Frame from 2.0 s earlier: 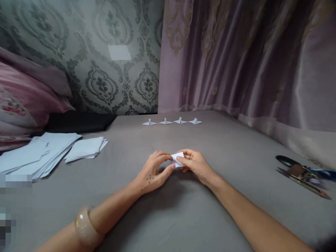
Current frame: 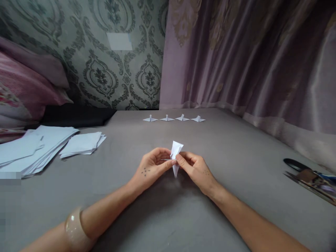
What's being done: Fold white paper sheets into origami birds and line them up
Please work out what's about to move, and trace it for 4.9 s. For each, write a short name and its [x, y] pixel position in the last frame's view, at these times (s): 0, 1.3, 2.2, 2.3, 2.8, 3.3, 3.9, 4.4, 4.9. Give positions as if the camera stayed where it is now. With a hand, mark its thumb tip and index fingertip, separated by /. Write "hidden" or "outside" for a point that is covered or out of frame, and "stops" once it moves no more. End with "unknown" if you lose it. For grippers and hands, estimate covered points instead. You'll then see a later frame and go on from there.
white folded origami paper: [176, 157] [169, 159] [167, 160] [167, 159] [167, 159] [170, 155] stops
left hand: [176, 161]/[173, 155] [163, 153]/[159, 150] [156, 159]/[160, 161] [156, 160]/[159, 160] [167, 174]/[165, 163] [171, 166]/[172, 169] [171, 163]/[169, 163] [171, 163]/[170, 161] [164, 161]/[163, 162]
right hand: [177, 156]/[171, 156] [180, 157]/[181, 153] [182, 162]/[174, 160] [182, 163]/[172, 163] [184, 160]/[173, 161] [187, 169]/[177, 168] [182, 164]/[180, 168] [188, 162]/[178, 161] [181, 167]/[171, 169]

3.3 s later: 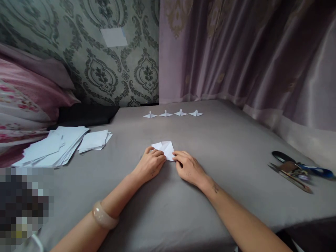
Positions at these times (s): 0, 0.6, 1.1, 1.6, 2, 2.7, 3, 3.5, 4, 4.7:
left hand: [165, 159]/[166, 162] [166, 156]/[165, 156] [166, 156]/[165, 155] [160, 155]/[159, 156] [153, 150]/[151, 142] [157, 149]/[158, 144] [161, 153]/[166, 152] [163, 158]/[171, 156] [162, 161]/[174, 156] [164, 155]/[167, 155]
right hand: [179, 162]/[171, 161] [175, 158]/[173, 160] [179, 156]/[171, 155] [173, 160]/[165, 162] [168, 162]/[165, 158] [167, 162]/[164, 156] [167, 162]/[165, 158] [177, 161]/[171, 159] [180, 160]/[173, 159] [176, 154]/[170, 150]

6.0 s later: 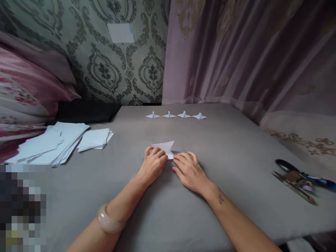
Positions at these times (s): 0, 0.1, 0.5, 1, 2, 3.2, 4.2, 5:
left hand: [166, 159]/[167, 161] [167, 159]/[167, 161] [168, 155]/[167, 157] [167, 156]/[167, 153] [156, 153]/[161, 153] [166, 159]/[171, 158] [173, 157]/[173, 159] [175, 164]/[180, 158]
right hand: [175, 168]/[172, 162] [175, 168]/[172, 162] [178, 165]/[175, 163] [178, 167]/[175, 161] [168, 171]/[171, 161] [178, 169]/[174, 162] [177, 160]/[175, 158] [183, 156]/[179, 157]

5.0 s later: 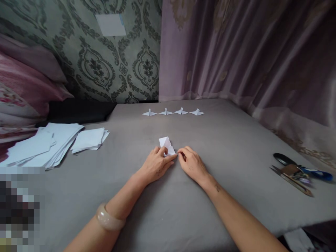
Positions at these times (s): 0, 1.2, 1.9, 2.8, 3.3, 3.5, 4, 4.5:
white folded origami paper: [167, 146] [166, 152] [167, 152] [166, 151] [165, 154] [166, 152] [166, 154] [164, 151]
left hand: [172, 162]/[178, 156] [160, 159]/[164, 160] [166, 163]/[166, 163] [164, 158]/[161, 161] [154, 158]/[163, 154] [157, 157]/[164, 157] [156, 159]/[161, 162] [161, 156]/[152, 137]
right hand: [181, 154]/[177, 155] [179, 159]/[177, 163] [176, 159]/[176, 161] [178, 164]/[170, 163] [177, 166]/[167, 162] [177, 165]/[170, 165] [177, 167]/[168, 164] [173, 168]/[167, 163]

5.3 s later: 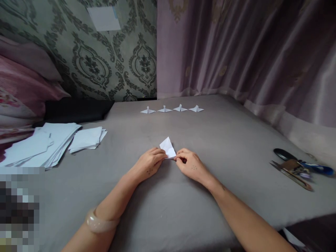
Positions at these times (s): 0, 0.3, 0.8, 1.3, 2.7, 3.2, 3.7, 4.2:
left hand: [164, 158]/[170, 158] [163, 157]/[169, 158] [166, 161]/[172, 159] [173, 168]/[178, 158] [164, 156]/[166, 157] [160, 156]/[164, 155] [167, 163]/[165, 161] [166, 159]/[166, 160]
right hand: [178, 158]/[174, 163] [176, 155]/[176, 160] [178, 156]/[179, 161] [182, 154]/[180, 156] [174, 156]/[175, 156] [178, 156]/[174, 158] stops

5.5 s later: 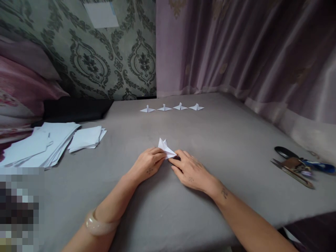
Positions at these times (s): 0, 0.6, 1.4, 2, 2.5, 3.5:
left hand: [164, 158]/[168, 158] [164, 161]/[169, 161] [167, 164]/[177, 158] [155, 157]/[164, 150] [148, 154]/[151, 154] [159, 149]/[157, 150]
right hand: [175, 167]/[169, 164] [185, 156]/[178, 157] [184, 153]/[179, 153] [182, 152]/[177, 149] [178, 160]/[174, 154] [175, 152]/[172, 149]

